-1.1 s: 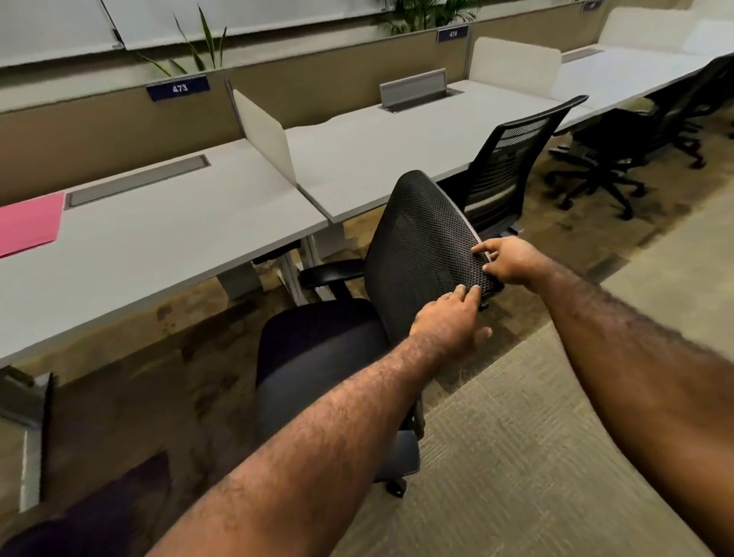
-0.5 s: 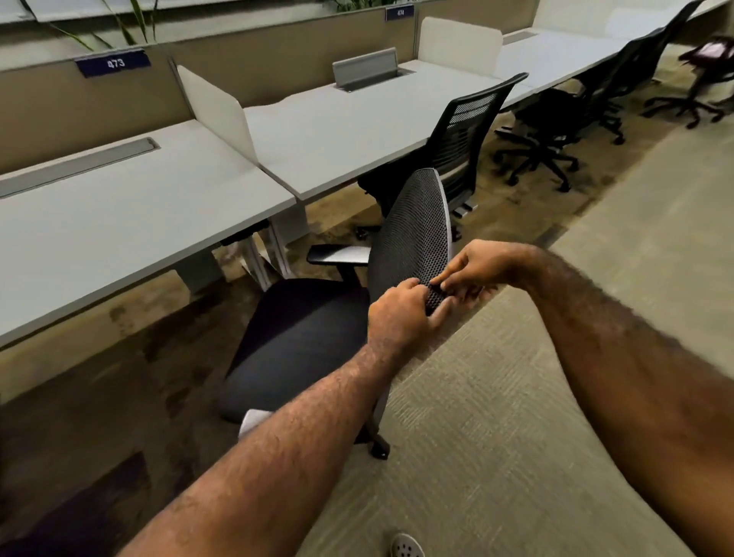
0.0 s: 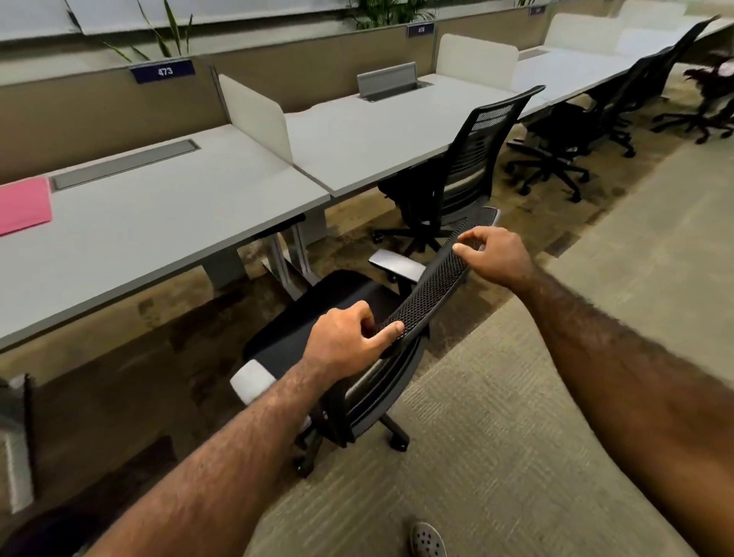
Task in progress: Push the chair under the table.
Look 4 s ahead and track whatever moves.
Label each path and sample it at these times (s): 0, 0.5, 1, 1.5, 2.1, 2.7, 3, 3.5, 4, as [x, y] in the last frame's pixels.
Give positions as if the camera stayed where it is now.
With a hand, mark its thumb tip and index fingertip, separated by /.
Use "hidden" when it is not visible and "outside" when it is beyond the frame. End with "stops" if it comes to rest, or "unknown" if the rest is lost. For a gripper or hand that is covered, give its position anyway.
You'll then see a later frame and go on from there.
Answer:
black mesh-back office chair: [378, 345] [352, 365] [318, 375] [260, 425] [129, 499] [81, 421] [75, 361] [82, 321] [64, 315]
left hand: [403, 323]/[368, 332] [343, 365]/[309, 319] [284, 384]/[255, 359] [209, 458]/[191, 416] [44, 543]/[45, 480] outside outside outside outside
right hand: [456, 247]/[461, 244] [421, 326]/[427, 281] [365, 347]/[383, 318] [311, 392]/[329, 354] [166, 462]/[207, 392] [126, 318]/[171, 304] [101, 281]/[155, 281] [82, 259]/[131, 257] [74, 248]/[124, 252]

